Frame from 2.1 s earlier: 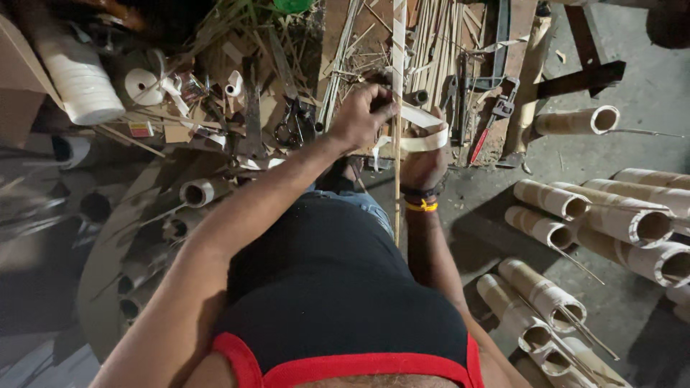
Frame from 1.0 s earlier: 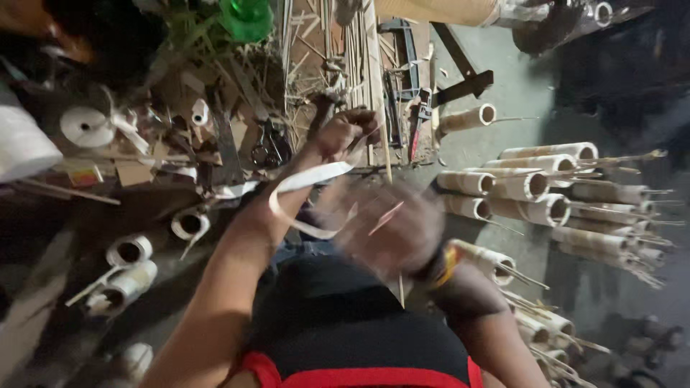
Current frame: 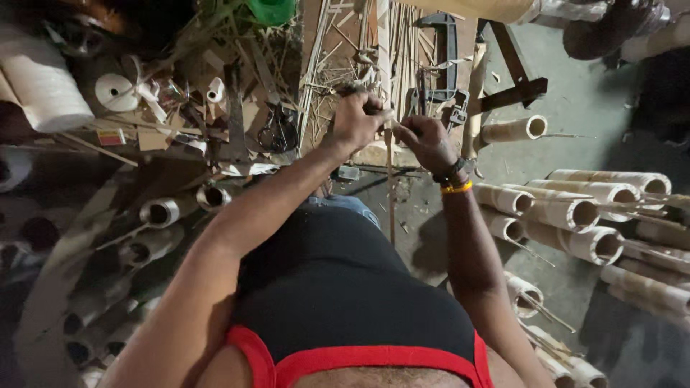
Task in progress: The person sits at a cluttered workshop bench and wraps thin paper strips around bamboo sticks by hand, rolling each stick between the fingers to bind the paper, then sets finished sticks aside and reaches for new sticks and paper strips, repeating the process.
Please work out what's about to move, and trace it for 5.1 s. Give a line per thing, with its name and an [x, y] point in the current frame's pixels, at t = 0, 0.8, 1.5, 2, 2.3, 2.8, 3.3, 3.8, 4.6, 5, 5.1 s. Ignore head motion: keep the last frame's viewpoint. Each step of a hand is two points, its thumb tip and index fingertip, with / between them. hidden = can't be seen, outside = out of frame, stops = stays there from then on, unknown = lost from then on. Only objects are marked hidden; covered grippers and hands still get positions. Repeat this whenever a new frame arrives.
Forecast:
white cloth tape strip: [395, 126] [423, 148] [382, 174] [328, 189] [216, 213] [241, 201] [311, 184] [371, 161] [407, 154] [404, 142] [405, 141]
long tape-wrapped stick: [388, 116] [391, 122] [395, 115] [384, 129] [380, 128] [383, 137] [387, 134] stops
left hand: [390, 114]/[381, 114] [389, 124]/[388, 121] [395, 109]/[391, 118] [379, 122]/[371, 122] [374, 129]/[373, 123] [370, 137]/[365, 136] [396, 147]/[405, 156] [347, 118]/[347, 132] [383, 113]/[380, 117] [386, 135]/[386, 136] [384, 135]/[387, 135]
right hand: [396, 131]/[399, 137] [438, 146]/[430, 153] [385, 202]/[372, 206] [287, 280]/[294, 275] [298, 332]/[297, 324] [384, 139]/[382, 139] [404, 129]/[405, 118] [403, 140]/[409, 144] [404, 139]/[414, 144] [410, 144]/[431, 151] [410, 148]/[429, 155]

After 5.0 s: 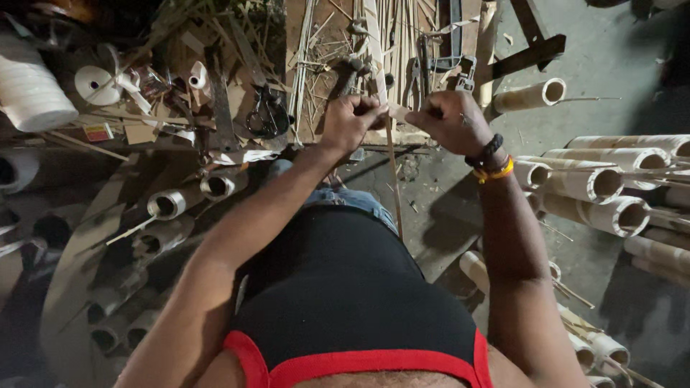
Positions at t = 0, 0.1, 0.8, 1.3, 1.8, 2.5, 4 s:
white cloth tape strip: [403, 116] [404, 115] [289, 185] [324, 148] [377, 157] [398, 121] [380, 131]
left hand: [384, 110]/[384, 111] [382, 110]/[384, 110] [380, 120]/[379, 111] [396, 132]/[404, 127] [363, 141]/[360, 153] [385, 115]/[383, 122] [259, 20]/[269, 5]
right hand: [410, 117]/[433, 124] [409, 122]/[431, 129] [217, 309]/[205, 293] [405, 106]/[395, 96] [397, 120]/[401, 121] [396, 118]/[402, 118] [411, 119]/[407, 118]

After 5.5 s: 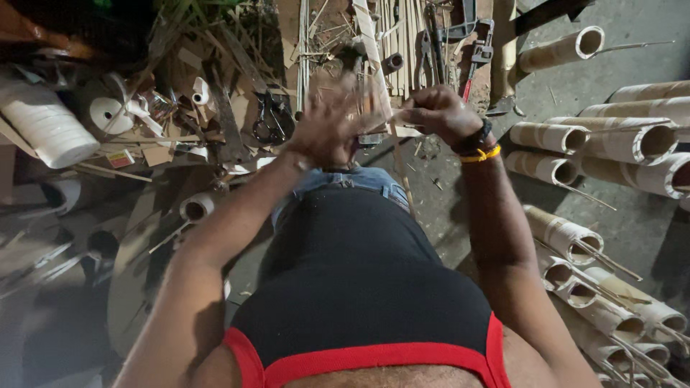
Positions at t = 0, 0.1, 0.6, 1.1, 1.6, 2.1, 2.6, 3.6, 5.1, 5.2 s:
white cloth tape strip: [405, 127] [406, 128] [417, 123] [419, 120] [428, 117] [428, 108] [425, 100] [370, 124] stops
long tape-wrapped stick: [387, 108] [387, 109] [386, 105] [388, 104] [382, 86] [370, 88] stops
left hand: [347, 139]/[381, 106] [351, 136]/[386, 108] [388, 106]/[386, 115] [403, 123]/[396, 123] [407, 139]/[400, 132] [333, 127]/[335, 123] [236, 132]/[237, 132] [181, 141]/[179, 129] [199, 136]/[199, 122] [200, 136]/[200, 124]
right hand: [405, 113]/[409, 121] [408, 114]/[411, 122] [418, 115]/[427, 121] [431, 109]/[439, 112] [436, 102]/[441, 111] [448, 99]/[446, 103] [437, 79]/[428, 83] [470, 142]/[486, 131] [298, 152]/[295, 140] [290, 153]/[287, 140]

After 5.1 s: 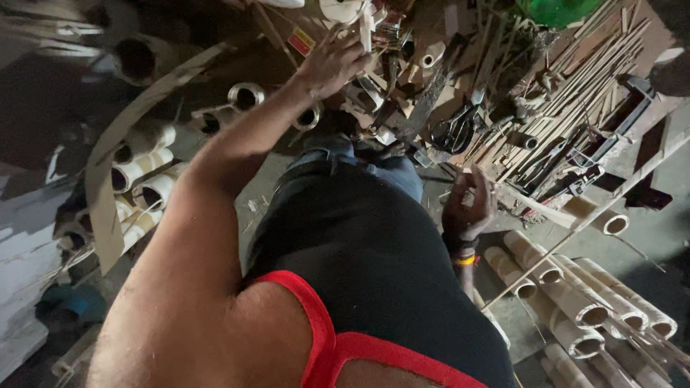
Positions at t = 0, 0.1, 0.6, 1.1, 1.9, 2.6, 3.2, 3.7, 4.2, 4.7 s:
thin tan paper strip: hidden hidden hidden [353, 10] [370, 8] [386, 74] [403, 107] [506, 140] [518, 177] [585, 199]
left hand: [354, 64]/[369, 54] [355, 65]/[368, 56] [346, 74]/[355, 55] [360, 20]/[355, 15] [347, 44]/[342, 51] [358, 64]/[373, 64] [384, 79]/[393, 64] [478, 153]/[470, 141] [506, 206]/[462, 211] [561, 208]/[566, 189]
right hand: [464, 177]/[473, 168] [454, 170]/[464, 160] [415, 142]/[427, 126] [394, 96]/[410, 70] [376, 69]/[378, 62] [385, 88]/[384, 68] [427, 95]/[437, 78] [563, 147]/[569, 123] [553, 189]/[574, 162] [610, 205]/[646, 189]

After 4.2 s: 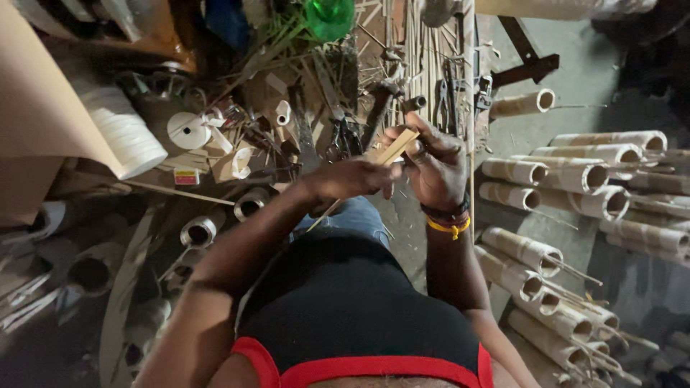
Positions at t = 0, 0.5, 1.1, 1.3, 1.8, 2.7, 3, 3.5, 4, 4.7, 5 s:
thin tan paper strip: [390, 152] [439, 133] [456, 90] [448, 96] [421, 80] [491, 35] [493, 40] [482, 55] [504, 41] [544, 5] [542, 18]
left hand: [401, 176]/[385, 200] [432, 150]/[427, 134] [439, 115]/[441, 120] [430, 111]/[442, 97] [405, 96]/[414, 86] [478, 41]/[492, 39] [473, 61]/[480, 59] [461, 92]/[464, 97] [462, 42]/[463, 42] outside outside
right hand: [413, 145]/[410, 117] [453, 127]/[463, 100] [478, 79]/[481, 63] [479, 80]/[485, 60] [447, 75]/[450, 55] [506, 21]/[514, 2] [511, 28]/[512, 8] [514, 32]/[515, 8] [517, 33]/[515, 17] [515, 45]/[518, 34] [518, 51]/[524, 43]

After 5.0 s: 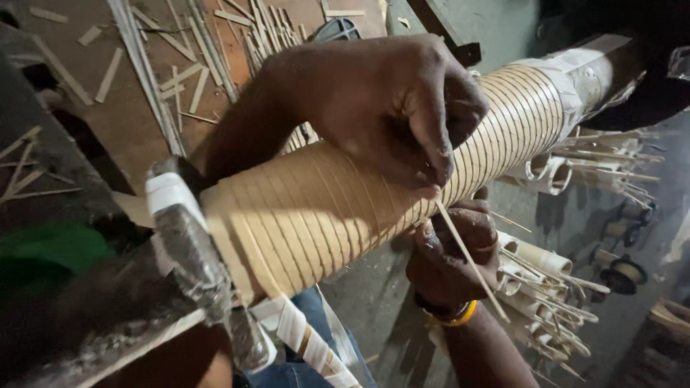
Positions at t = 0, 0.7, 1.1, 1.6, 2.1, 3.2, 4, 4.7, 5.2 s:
thin tan paper strip: [447, 219] [445, 233] [445, 244] hidden hidden outside outside outside outside
left hand: [432, 202]/[438, 192] [433, 205]/[415, 203] [431, 209]/[424, 203] [292, 114]/[294, 118] [169, 232]/[172, 230] outside outside outside outside
right hand: [421, 224]/[428, 230] [416, 231]/[420, 238] [426, 226]/[428, 222] [411, 177]/[413, 165] [520, 321]/[518, 303] outside outside outside outside/[161, 377]

